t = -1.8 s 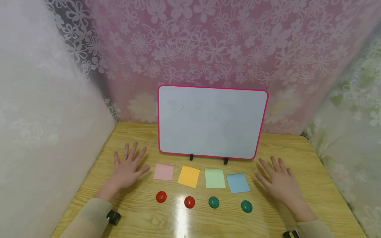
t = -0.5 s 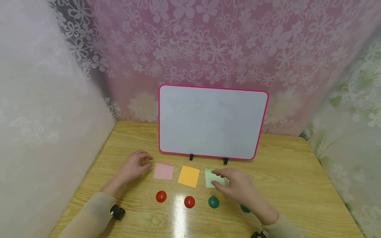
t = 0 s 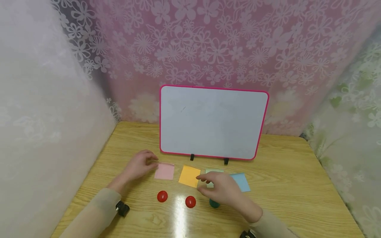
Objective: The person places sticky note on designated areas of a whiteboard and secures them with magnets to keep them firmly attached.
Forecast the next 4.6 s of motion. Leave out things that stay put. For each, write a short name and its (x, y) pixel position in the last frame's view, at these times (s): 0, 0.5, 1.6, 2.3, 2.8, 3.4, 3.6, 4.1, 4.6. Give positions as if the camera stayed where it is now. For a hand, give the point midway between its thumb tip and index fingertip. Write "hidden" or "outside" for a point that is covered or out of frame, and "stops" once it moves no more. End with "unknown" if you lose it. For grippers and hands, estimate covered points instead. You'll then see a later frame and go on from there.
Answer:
round red magnet: (163, 196) (163, 196) (163, 196) (163, 196) (162, 196) (162, 196) (163, 196) (164, 195) (168, 190)
right hand: (202, 183) (190, 189) (172, 195) (169, 196) (167, 199) (166, 197) (166, 197) (168, 196) (172, 191)

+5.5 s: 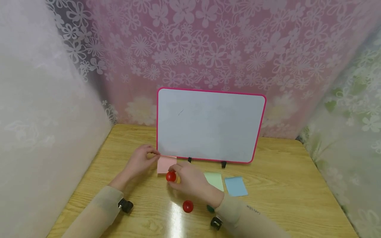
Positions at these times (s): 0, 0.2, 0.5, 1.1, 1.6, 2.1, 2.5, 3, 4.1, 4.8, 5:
pink sticky note: (167, 165) (168, 161) (169, 154) (174, 139) (176, 128) (177, 119) (177, 113) (175, 108) stops
round red magnet: (171, 177) (172, 169) (174, 160) (178, 140) (179, 127) (179, 117) (176, 110) (175, 104) (172, 103) (174, 102) (175, 102)
left hand: (164, 156) (165, 152) (165, 145) (170, 131) (172, 120) (174, 110) (174, 103) (172, 99) stops
right hand: (174, 178) (175, 170) (177, 162) (180, 142) (182, 129) (181, 118) (180, 111) (179, 104) stops

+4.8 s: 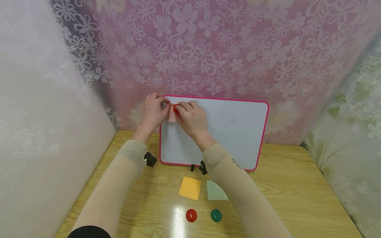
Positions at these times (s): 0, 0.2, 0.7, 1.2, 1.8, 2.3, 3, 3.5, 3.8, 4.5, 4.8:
left hand: (174, 105) (173, 105) (174, 105) (173, 104) (170, 105) (172, 107) (175, 117) (176, 124) (176, 128) (177, 147) (178, 158)
right hand: (181, 109) (181, 109) (181, 109) (183, 109) (185, 112) (189, 112) (192, 119) (194, 125) (196, 128) (200, 145) (202, 155)

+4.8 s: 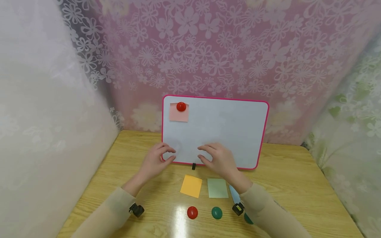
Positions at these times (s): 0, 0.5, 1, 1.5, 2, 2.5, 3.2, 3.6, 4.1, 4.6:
left hand: (179, 156) (180, 165) (183, 168) (187, 171) (190, 175) stops
right hand: (202, 153) (204, 161) (205, 165) (206, 169) (208, 174) (211, 177) (217, 185) (218, 190) (214, 193) (216, 194)

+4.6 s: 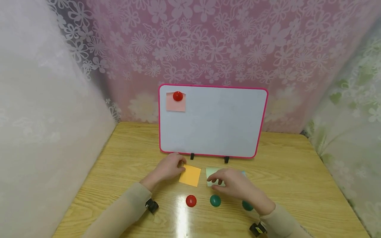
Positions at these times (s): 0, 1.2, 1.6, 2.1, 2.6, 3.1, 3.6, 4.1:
right hand: (214, 184) (209, 188) (207, 189) (206, 191) (203, 193) (201, 195) (200, 195) (198, 196)

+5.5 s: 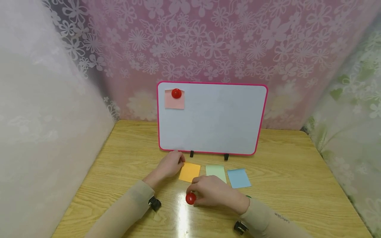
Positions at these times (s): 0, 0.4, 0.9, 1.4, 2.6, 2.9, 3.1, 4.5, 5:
orange sticky note: (190, 173) (189, 173) (190, 173) (189, 173) (193, 170) (195, 166) (196, 164) (197, 158) (197, 155)
round red magnet: (190, 198) (191, 198) (191, 198) (192, 198) (196, 190) (198, 185) (199, 184) (201, 175) (202, 173)
left hand: (188, 163) (188, 163) (188, 163) (188, 163) (189, 162) (190, 160) (191, 158) (191, 152) (192, 149)
right hand: (197, 198) (195, 200) (196, 199) (197, 199) (199, 191) (201, 186) (202, 184) (204, 176) (205, 174)

